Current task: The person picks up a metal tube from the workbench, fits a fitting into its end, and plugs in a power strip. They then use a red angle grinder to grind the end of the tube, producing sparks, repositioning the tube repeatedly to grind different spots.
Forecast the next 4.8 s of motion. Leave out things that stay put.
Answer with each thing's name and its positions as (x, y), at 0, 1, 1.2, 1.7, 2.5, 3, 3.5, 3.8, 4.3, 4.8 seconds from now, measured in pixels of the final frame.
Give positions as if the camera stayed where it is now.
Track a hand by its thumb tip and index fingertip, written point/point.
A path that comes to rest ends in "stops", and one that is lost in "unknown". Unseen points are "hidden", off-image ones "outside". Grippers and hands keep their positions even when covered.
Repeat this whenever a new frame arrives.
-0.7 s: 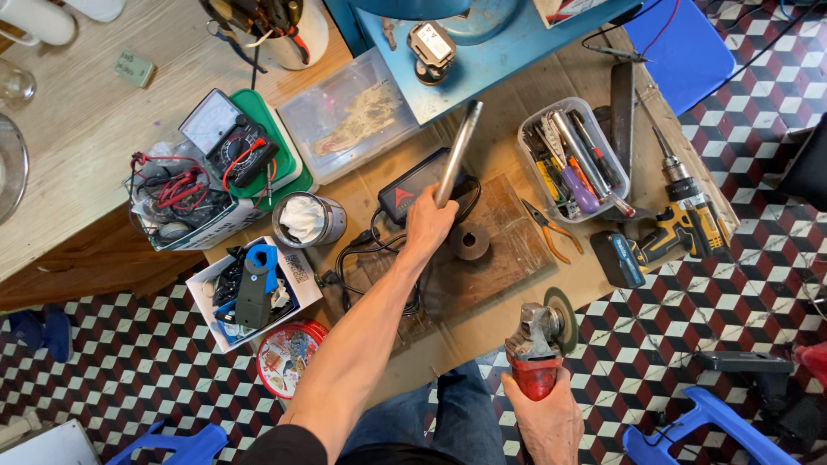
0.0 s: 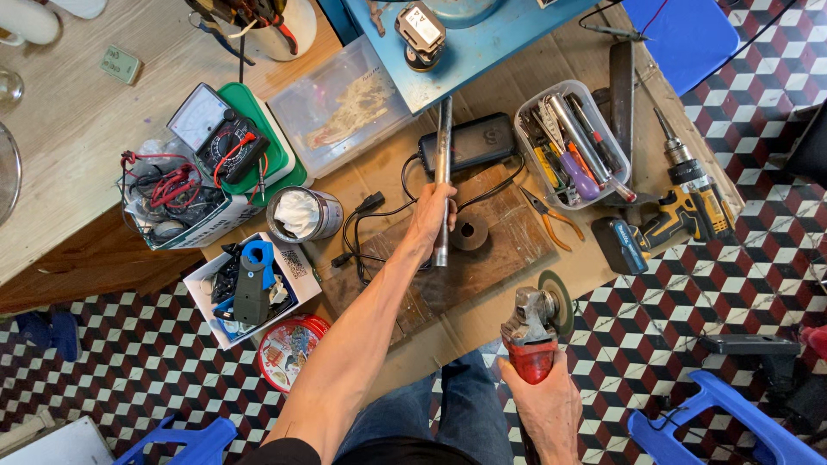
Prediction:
shiny metal tube: (443, 178) (469, 166) (461, 169) (464, 172) (464, 181) (463, 171) stops
red angle grinder: (532, 344) (498, 335) (496, 328) (488, 320) (484, 318) (485, 321) (482, 313) (486, 313) (481, 311) (479, 306)
left hand: (454, 190)/(450, 184) (478, 200)/(473, 193) (477, 197)/(466, 189) (485, 201)/(471, 194) (486, 205)/(472, 199) (482, 188)/(469, 177) (480, 195)/(467, 201) (480, 200)/(469, 205) stops
right hand: (501, 363)/(539, 358) (472, 352)/(505, 344) (472, 347)/(501, 339) (466, 341)/(496, 333) (458, 334)/(491, 332) (460, 337)/(493, 333) (458, 332)/(490, 328) (461, 331)/(492, 328) (457, 329)/(489, 323) (454, 324)/(488, 319)

